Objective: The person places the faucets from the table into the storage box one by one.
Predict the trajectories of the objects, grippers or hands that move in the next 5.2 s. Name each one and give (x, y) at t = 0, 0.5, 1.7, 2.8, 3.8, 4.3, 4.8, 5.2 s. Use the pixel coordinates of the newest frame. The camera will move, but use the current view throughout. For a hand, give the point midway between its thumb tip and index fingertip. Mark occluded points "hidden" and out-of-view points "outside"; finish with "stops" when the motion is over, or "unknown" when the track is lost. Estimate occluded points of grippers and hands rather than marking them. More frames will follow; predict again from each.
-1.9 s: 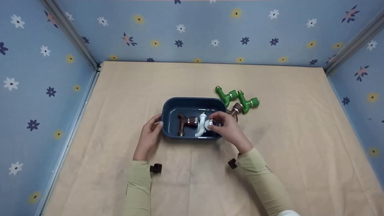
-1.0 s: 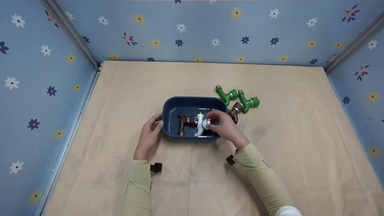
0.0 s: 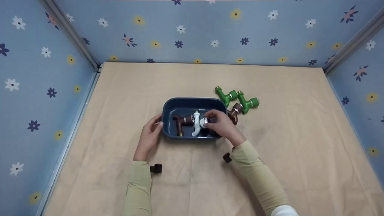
right hand: (200, 118) (200, 118) (201, 111) (203, 110) (208, 108) (214, 108) (225, 107) (231, 108)

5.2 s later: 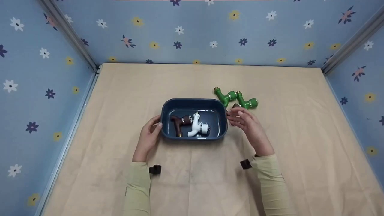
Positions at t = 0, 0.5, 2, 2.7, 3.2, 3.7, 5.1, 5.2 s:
right hand: (230, 109) (237, 111) (253, 114) (257, 109) (258, 105) (260, 101) (256, 97) (256, 96)

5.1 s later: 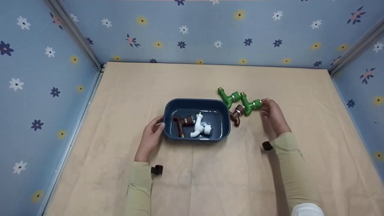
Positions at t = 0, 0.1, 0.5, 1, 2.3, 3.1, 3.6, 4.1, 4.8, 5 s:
green faucet: (249, 105) (249, 105) (250, 106) (250, 106) (250, 109) (251, 112) (254, 116) (254, 119) (255, 122) (254, 124)
right hand: (260, 98) (260, 98) (259, 98) (260, 98) (255, 103) (257, 108) (260, 112) (261, 115) (262, 119) (261, 119)

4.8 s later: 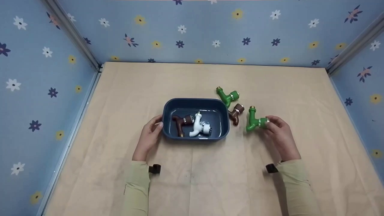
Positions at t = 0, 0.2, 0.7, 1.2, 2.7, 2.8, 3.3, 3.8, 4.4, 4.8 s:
green faucet: (254, 121) (253, 123) (252, 121) (249, 120) (220, 120) (218, 119) (209, 120) (204, 120) (199, 123) (196, 123)
right hand: (261, 117) (260, 118) (259, 117) (256, 116) (227, 114) (225, 114) (215, 115) (211, 115) (204, 117) (201, 117)

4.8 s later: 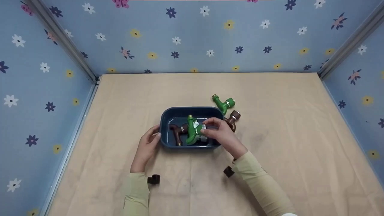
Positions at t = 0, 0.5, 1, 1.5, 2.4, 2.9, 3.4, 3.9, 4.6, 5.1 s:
green faucet: (193, 131) (190, 133) (188, 132) (187, 133) (185, 135) stops
right hand: (198, 125) (194, 126) (192, 126) (191, 127) (190, 128) (193, 124) (195, 122) (200, 122) (210, 118) (218, 115)

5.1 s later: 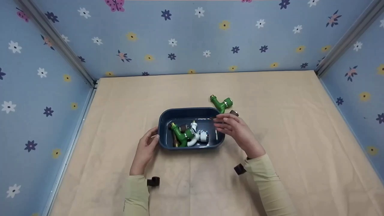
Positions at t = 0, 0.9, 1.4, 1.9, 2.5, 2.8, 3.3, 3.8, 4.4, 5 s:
right hand: (216, 115) (228, 114) (235, 115) (240, 116) (239, 117) (238, 116) (237, 114) (235, 113) (231, 112) (229, 111)

